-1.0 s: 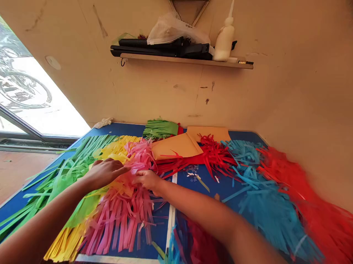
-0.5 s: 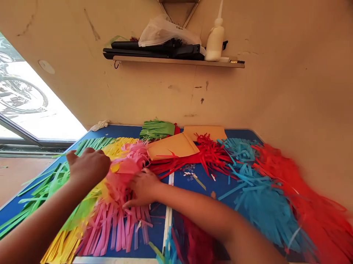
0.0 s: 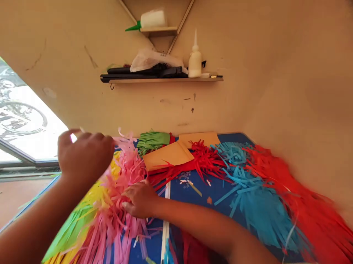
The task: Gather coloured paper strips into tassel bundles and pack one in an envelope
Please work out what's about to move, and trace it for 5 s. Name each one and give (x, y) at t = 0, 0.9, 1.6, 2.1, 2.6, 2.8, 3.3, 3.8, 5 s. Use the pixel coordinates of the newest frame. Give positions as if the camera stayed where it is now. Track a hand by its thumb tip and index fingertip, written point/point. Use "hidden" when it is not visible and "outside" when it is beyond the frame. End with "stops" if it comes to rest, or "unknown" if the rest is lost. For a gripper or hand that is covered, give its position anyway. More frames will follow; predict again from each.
pink fringed tissue paper sheet: (117, 155) (190, 197) (189, 199) (188, 197) (190, 196) (189, 196) (188, 192) (187, 191) (185, 197)
left hand: (108, 143)/(108, 153) (186, 217)/(195, 211) (180, 196)/(179, 200) (180, 191)/(177, 196) (181, 195)/(183, 196) (183, 206)/(184, 202) (183, 201)/(180, 196) (180, 198)/(184, 195) (175, 203)/(176, 197)
right hand: (114, 205)/(118, 200) (195, 218)/(193, 201) (196, 195)/(199, 198) (193, 192)/(196, 194) (196, 194)/(193, 192) (201, 204)/(195, 198) (200, 192)/(197, 192) (195, 194)/(196, 193) (196, 196)/(197, 198)

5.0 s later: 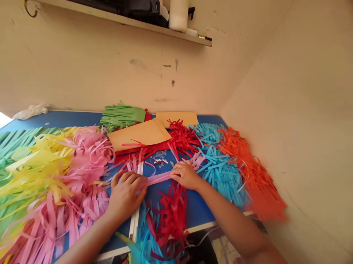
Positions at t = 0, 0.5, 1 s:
left hand: (146, 185)/(148, 180) (147, 185)/(145, 185) (132, 179)/(131, 182)

